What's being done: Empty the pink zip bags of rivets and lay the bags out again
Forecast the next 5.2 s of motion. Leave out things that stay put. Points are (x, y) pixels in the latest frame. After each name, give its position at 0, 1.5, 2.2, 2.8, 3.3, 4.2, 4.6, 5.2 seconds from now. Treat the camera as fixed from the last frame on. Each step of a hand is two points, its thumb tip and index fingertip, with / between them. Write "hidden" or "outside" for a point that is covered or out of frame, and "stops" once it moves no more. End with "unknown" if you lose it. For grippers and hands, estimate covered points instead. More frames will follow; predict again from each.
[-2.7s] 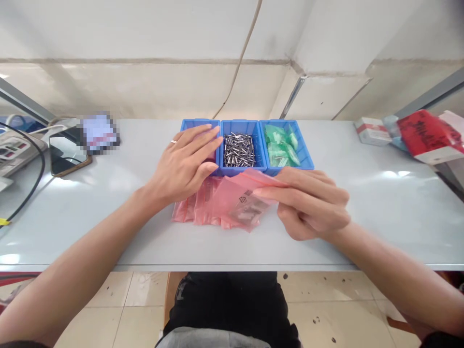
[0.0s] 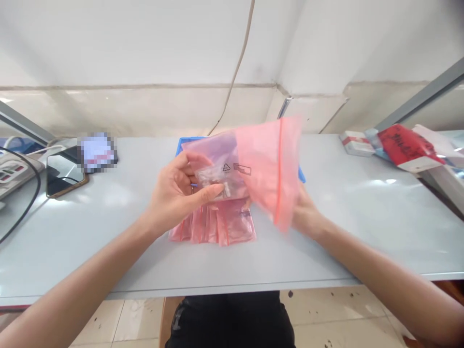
pink zip bag with small parts: (243, 169) (192, 149) (196, 153) stops
pink zip bag with small parts: (237, 222) (237, 222) (234, 220) (236, 205) (238, 159) (242, 161) (235, 182) (246, 167)
left hand: (225, 187)/(213, 165) (184, 144)/(168, 116) (207, 178)/(210, 169) (188, 184)/(231, 161) (211, 187)/(207, 146) (208, 176)/(204, 164) (194, 178)/(202, 180) (207, 178)/(203, 171)

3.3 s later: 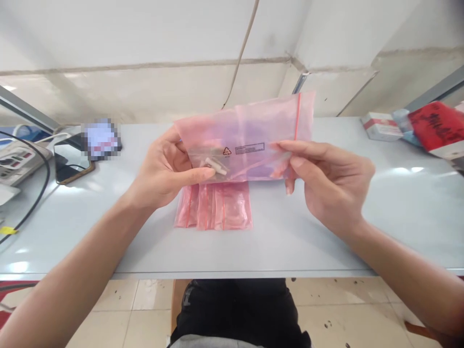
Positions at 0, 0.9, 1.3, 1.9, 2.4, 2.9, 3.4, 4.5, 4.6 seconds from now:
pink zip bag with small parts: (245, 140) (250, 142) (243, 166) (255, 148) (250, 151) (244, 156) (201, 140) (195, 137) hidden
pink zip bag with small parts: (232, 207) (232, 207) (232, 207) (232, 207) (232, 207) (232, 207) (225, 204) (249, 151) (253, 146)
left hand: (215, 172)/(210, 127) (212, 161)/(207, 147) (196, 162)/(205, 164) (210, 163)/(206, 154) (211, 157)/(210, 148) (217, 164)/(228, 164) (197, 150)/(204, 131) (222, 201)/(233, 147) (216, 180)/(218, 133)
right hand: (292, 160)/(287, 147) (286, 159)/(291, 148) (297, 160)/(300, 158) (292, 160)/(300, 160) (324, 139)/(299, 160) (260, 184)/(249, 171) (236, 231)/(219, 218) (292, 185)/(285, 150) unknown

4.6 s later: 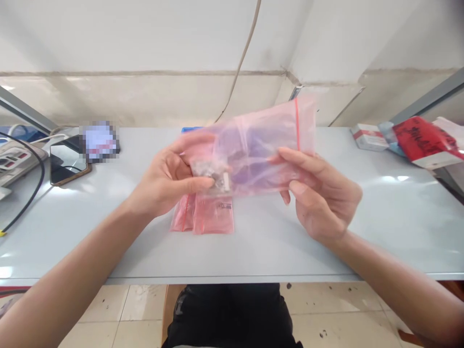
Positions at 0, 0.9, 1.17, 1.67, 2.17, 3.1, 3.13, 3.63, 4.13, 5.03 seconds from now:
pink zip bag with small parts: (250, 152) (243, 144) (234, 171) (236, 175) (250, 166) (198, 141) (198, 142) (199, 143) (199, 147) hidden
pink zip bag with small parts: (214, 214) (214, 214) (214, 214) (214, 214) (214, 214) (218, 210) (219, 210) (238, 213) (254, 172) (246, 151)
left hand: (214, 183)/(217, 139) (211, 165)/(202, 154) (201, 170)/(184, 174) (215, 170)/(214, 169) (218, 168)/(211, 165) (203, 162)/(210, 153) (203, 163)/(209, 154) (208, 165)/(213, 150) (226, 215)/(229, 154) (210, 165)/(206, 147)

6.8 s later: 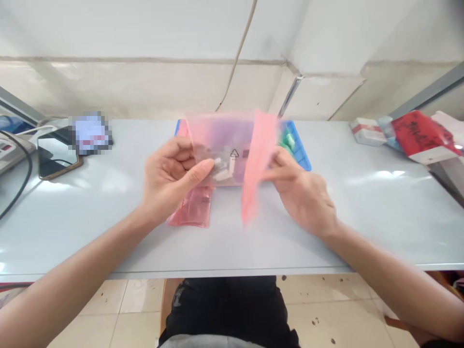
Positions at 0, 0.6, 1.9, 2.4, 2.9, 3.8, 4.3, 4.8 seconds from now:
pink zip bag with small parts: (233, 155) (192, 118) (192, 134) stops
pink zip bag with small parts: (192, 207) (192, 207) (219, 200) (226, 202) (262, 171) (251, 149) (238, 163) (242, 166)
left hand: (210, 161)/(208, 150) (179, 132)/(170, 101) (199, 151)/(202, 138) (196, 147)/(194, 136) (239, 212)/(246, 164) (211, 162)/(204, 147) (187, 159)/(195, 159) unknown

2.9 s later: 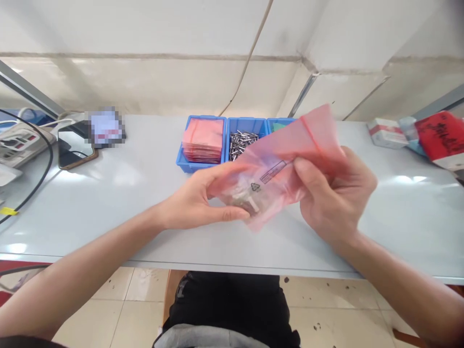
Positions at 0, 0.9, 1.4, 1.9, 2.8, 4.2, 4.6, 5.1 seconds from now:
pink zip bag with small parts: (276, 169) (266, 146) (252, 159) (257, 162) (242, 158) (203, 119) (209, 128) (209, 132)
left hand: (248, 210)/(257, 162) (222, 158)/(216, 143) (200, 154)/(205, 155) unknown
right hand: (299, 162)/(303, 160) (296, 163)/(300, 159) (299, 166)/(298, 161) (303, 168)/(305, 164) (279, 183)/(267, 175) (265, 190)/(249, 185) (262, 193)/(248, 193) (259, 199)/(245, 201)

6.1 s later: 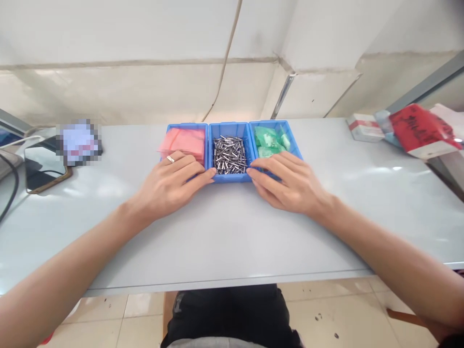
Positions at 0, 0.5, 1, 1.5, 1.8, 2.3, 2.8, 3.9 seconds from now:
left hand: (206, 178)/(216, 173) (209, 179)/(217, 174) (208, 177)/(217, 173) (200, 173)/(201, 169) (175, 156)/(169, 168) (188, 165)/(175, 179) (196, 170)/(180, 183) (166, 152)/(170, 164)
right hand: (257, 177)/(250, 174) (256, 177)/(250, 176) (256, 175)/(250, 176) (259, 174)/(249, 171) (259, 176)/(245, 176) (263, 174)/(247, 175) (262, 175)/(246, 176) (217, 327)/(163, 335)

